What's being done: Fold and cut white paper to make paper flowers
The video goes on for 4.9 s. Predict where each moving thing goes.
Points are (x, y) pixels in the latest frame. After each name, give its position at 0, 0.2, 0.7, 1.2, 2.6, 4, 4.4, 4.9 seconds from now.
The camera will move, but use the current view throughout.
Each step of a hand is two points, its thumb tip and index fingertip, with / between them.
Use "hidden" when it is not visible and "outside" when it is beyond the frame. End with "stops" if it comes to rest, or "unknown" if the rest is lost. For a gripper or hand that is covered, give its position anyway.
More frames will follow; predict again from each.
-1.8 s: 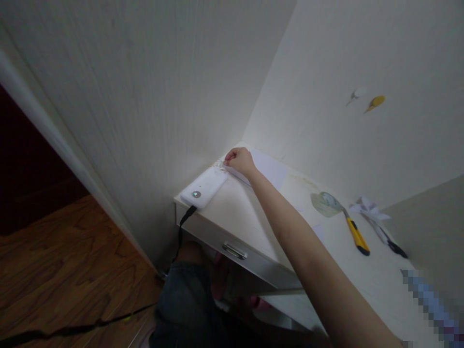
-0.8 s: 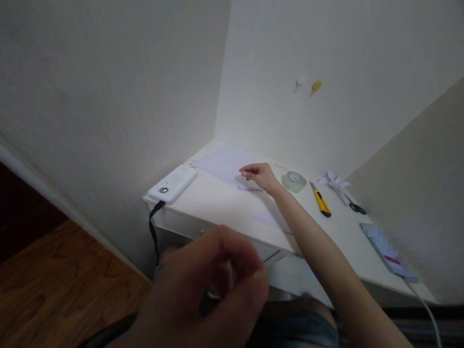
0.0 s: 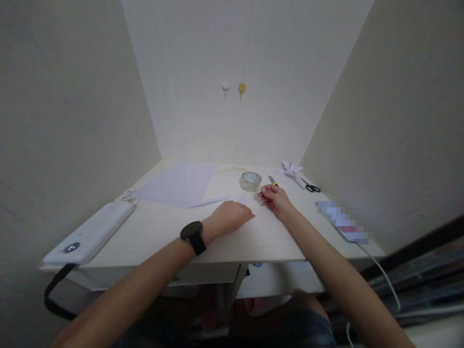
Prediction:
creased white paper square with slits: (250, 203) (248, 205) (231, 201) (240, 199) (242, 205) (246, 216) (238, 212) (234, 217)
left hand: (254, 217)/(249, 218) (241, 191)/(242, 196) (222, 177)/(228, 187) (238, 193)/(232, 198) (219, 174)/(225, 182) (243, 209)/(244, 210) (237, 225)/(237, 230) (243, 238)/(239, 232)
right hand: (259, 190)/(262, 191) (264, 184)/(266, 188) (250, 176)/(250, 178) (261, 178)/(260, 180) (256, 180)/(258, 185) (250, 181)/(251, 186) (264, 180)/(263, 184) (247, 205)/(249, 211)

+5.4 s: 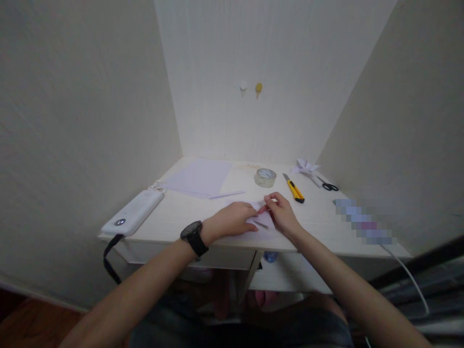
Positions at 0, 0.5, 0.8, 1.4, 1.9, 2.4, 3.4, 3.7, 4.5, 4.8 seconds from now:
creased white paper square with slits: (261, 219) (260, 221) (255, 221) stops
left hand: (257, 231)/(256, 221) (264, 208)/(261, 206) (262, 207)/(259, 203) (262, 204)/(262, 208) (262, 205)/(261, 207) (261, 205)/(259, 204) (261, 206)/(259, 204) (260, 205)/(259, 204) (266, 201)/(260, 202) (264, 202)/(258, 199)
right hand: (264, 197)/(265, 202) (269, 184)/(272, 189) (270, 191)/(272, 193) (266, 198)/(268, 202) stops

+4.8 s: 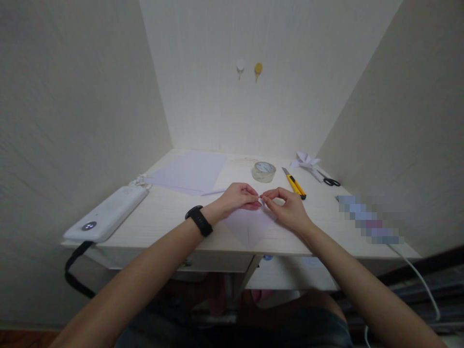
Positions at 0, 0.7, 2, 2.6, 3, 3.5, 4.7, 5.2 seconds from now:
left hand: (263, 199)/(257, 196) (261, 203)/(259, 197) (258, 201)/(259, 196) (261, 203)/(258, 196) (260, 205)/(260, 196) (262, 204)/(258, 196) (263, 204)/(259, 194) (252, 205)/(258, 192)
right hand: (265, 199)/(266, 202) (265, 201)/(265, 204) (266, 202)/(266, 206) (267, 203)/(264, 204) (267, 199)/(264, 200) (266, 199)/(261, 200) (269, 216)/(266, 202) (266, 217)/(263, 208)

